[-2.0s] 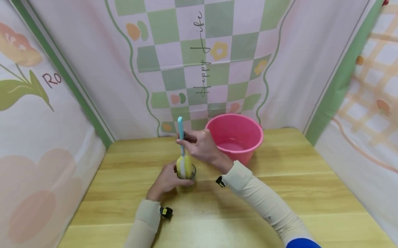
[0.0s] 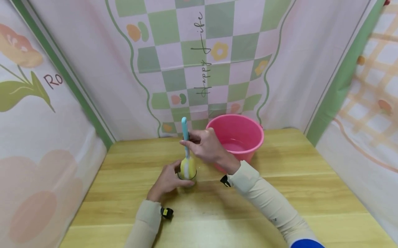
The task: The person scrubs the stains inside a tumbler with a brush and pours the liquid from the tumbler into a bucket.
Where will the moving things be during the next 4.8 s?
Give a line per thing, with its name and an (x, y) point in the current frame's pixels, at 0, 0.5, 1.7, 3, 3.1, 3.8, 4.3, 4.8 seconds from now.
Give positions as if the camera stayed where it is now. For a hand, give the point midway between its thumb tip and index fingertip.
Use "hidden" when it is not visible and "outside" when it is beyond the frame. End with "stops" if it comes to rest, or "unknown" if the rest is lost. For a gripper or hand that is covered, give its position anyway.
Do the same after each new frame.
yellow sponge brush with blue handle: (187, 148) (186, 154) (183, 150) (188, 152) (185, 152) (188, 150) (178, 152) (186, 151)
right hand: (189, 144) (188, 150) (184, 143) (191, 146) (187, 146) (190, 145) (179, 147) (188, 145)

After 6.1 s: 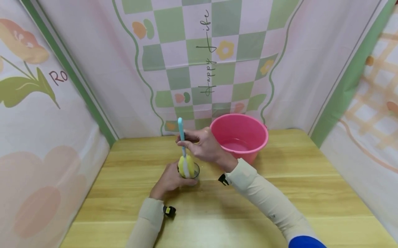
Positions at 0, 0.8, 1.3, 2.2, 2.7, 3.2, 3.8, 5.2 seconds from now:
yellow sponge brush with blue handle: (183, 148) (183, 150) (194, 147) (194, 148) (186, 154) (189, 149) (185, 151) (193, 151)
right hand: (185, 143) (185, 144) (197, 141) (197, 141) (188, 150) (191, 144) (187, 146) (196, 145)

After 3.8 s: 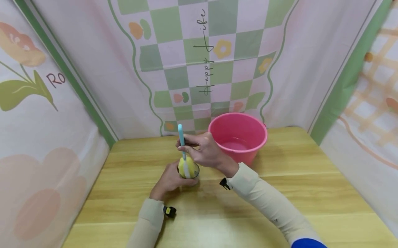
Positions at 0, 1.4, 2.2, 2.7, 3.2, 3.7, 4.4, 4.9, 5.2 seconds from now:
yellow sponge brush with blue handle: (183, 152) (192, 151) (188, 148) (189, 149) (192, 145) (199, 144) (206, 167) (207, 180) (207, 183)
right hand: (186, 147) (195, 145) (190, 141) (191, 145) (193, 139) (200, 146) (214, 173) (215, 191) (216, 195)

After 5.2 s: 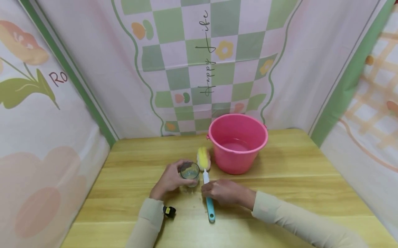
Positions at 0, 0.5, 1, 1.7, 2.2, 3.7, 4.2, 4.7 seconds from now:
clear glass tumbler: (190, 174) (190, 174) (190, 174) (190, 174) (190, 174) (189, 155) (194, 134) (199, 122)
left hand: (203, 173) (203, 173) (203, 173) (203, 172) (203, 173) (202, 154) (207, 133) (212, 122)
right hand: (215, 196) (216, 187) (239, 155) (270, 123) (264, 124) stops

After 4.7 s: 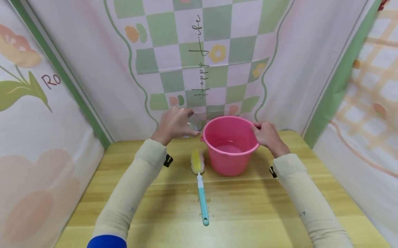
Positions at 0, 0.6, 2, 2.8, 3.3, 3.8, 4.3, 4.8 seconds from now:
clear glass tumbler: (193, 125) (202, 117) (209, 125) (207, 120) (208, 118) (190, 135) (182, 154) (180, 169)
left hand: (205, 125) (212, 120) (215, 121) (227, 117) (221, 116) (204, 133) (194, 151) (191, 167)

